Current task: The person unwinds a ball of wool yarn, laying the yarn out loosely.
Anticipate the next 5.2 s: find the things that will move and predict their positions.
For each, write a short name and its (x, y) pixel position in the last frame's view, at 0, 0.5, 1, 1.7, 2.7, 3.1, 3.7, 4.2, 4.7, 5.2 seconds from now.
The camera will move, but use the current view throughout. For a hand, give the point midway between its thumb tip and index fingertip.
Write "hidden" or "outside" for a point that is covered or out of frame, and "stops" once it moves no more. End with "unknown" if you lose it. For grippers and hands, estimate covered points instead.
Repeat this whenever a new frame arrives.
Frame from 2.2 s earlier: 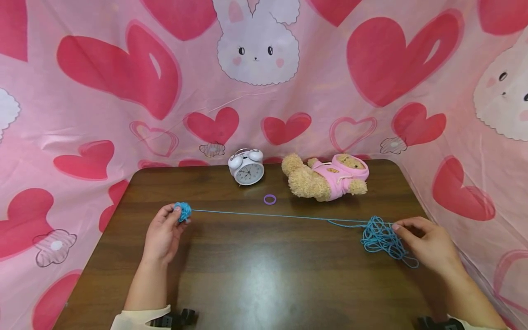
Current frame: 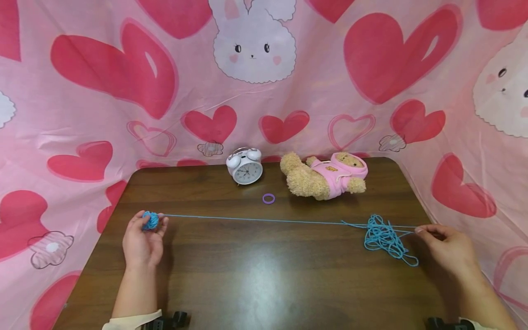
blue yarn ball: (150, 220) (147, 216) (160, 211) (170, 209) (180, 207) (185, 206) (202, 204) (220, 206) (237, 208) (249, 212)
left hand: (141, 213) (143, 211) (158, 208) (169, 207) (179, 206) (184, 206) (202, 203) (220, 205) (237, 209) (249, 213)
right hand: (425, 232) (421, 235) (414, 235) (404, 228) (348, 217) (327, 215) (299, 219) (281, 223) (267, 223) (261, 223)

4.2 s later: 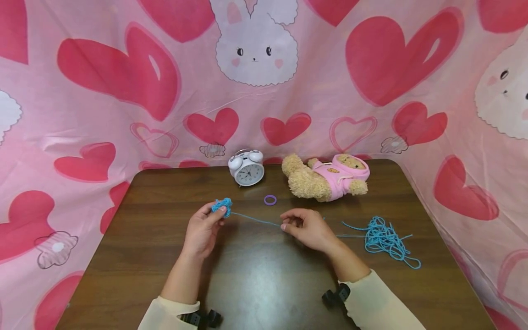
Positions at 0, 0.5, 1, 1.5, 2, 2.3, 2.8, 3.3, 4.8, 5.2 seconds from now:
blue yarn ball: (222, 207) (239, 210) (251, 213) (250, 213) (238, 210) (231, 209) (220, 207) (210, 206) (188, 204) (186, 212)
left hand: (222, 207) (239, 211) (250, 214) (250, 214) (238, 211) (230, 210) (219, 208) (208, 207) (184, 204) (179, 207)
right hand: (282, 225) (269, 225) (262, 224) (266, 226) (278, 226) (287, 225) (301, 223) (317, 224) (358, 226) (375, 222)

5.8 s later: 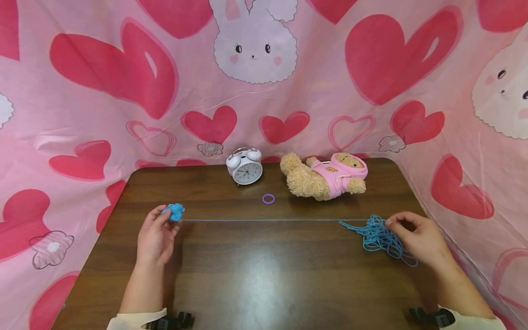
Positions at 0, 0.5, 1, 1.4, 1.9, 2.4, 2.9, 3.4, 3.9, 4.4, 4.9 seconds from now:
blue yarn ball: (174, 212) (161, 216) (144, 220) (139, 221) (151, 219) (160, 217) (172, 214) (187, 211) (205, 208) (219, 208) (234, 209)
left hand: (164, 208) (150, 212) (130, 217) (126, 219) (139, 215) (148, 212) (162, 209) (178, 205) (196, 203) (211, 202) (228, 203)
right hand: (392, 223) (410, 225) (424, 231) (427, 234) (413, 236) (410, 230) (386, 220) (356, 214) (331, 213) (308, 215) (287, 218)

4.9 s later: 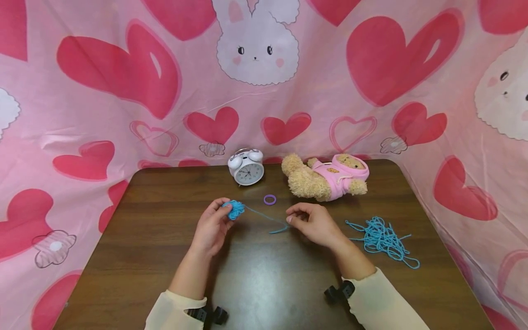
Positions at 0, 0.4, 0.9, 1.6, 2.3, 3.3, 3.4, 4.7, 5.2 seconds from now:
blue yarn ball: (235, 210) (246, 213) (255, 214) (244, 214) (226, 206) (197, 207) (195, 208) (156, 216) (138, 218)
left hand: (229, 204) (241, 207) (251, 209) (240, 207) (219, 203) (187, 205) (185, 206) (144, 216) (124, 219)
right hand: (288, 219) (274, 218) (267, 218) (280, 215) (305, 214) (346, 220) (350, 220) (408, 228) (429, 235)

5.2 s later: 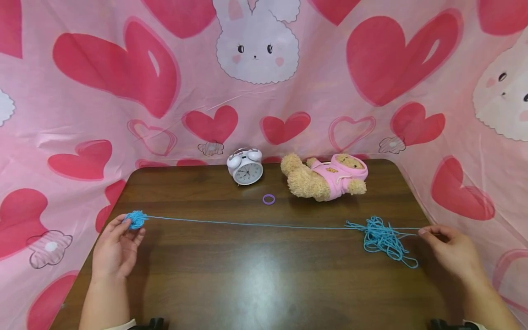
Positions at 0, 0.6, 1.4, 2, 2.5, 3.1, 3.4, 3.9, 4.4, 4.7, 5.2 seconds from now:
blue yarn ball: (136, 219) (132, 220) (151, 215) (172, 209) (191, 205) (214, 204) (227, 205) (241, 206) (246, 206) (243, 206) (233, 205)
left hand: (122, 219) (118, 220) (139, 214) (162, 207) (182, 202) (206, 201) (219, 201) (236, 202) (241, 202) (237, 202) (227, 202)
right hand: (427, 235) (423, 239) (412, 234) (368, 221) (337, 215) (303, 219) (286, 220) (264, 222) (255, 224) (258, 224) (271, 224)

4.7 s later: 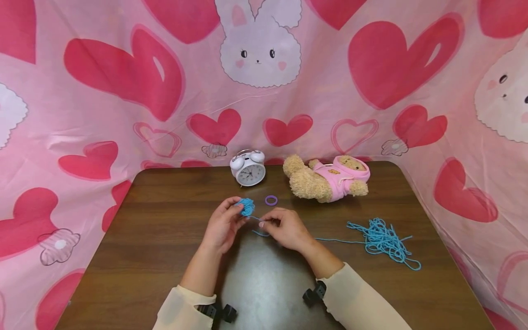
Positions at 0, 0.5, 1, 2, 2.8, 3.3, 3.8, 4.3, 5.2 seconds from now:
blue yarn ball: (246, 207) (236, 206) (223, 205) (196, 206) (179, 209) (169, 212) (161, 212) (145, 219) (164, 216)
left hand: (240, 203) (229, 203) (216, 201) (188, 204) (169, 207) (159, 209) (149, 211) (133, 213) (155, 211)
right hand: (261, 225) (273, 225) (289, 225) (331, 223) (371, 225) (400, 228) (419, 234) (440, 238) (415, 236)

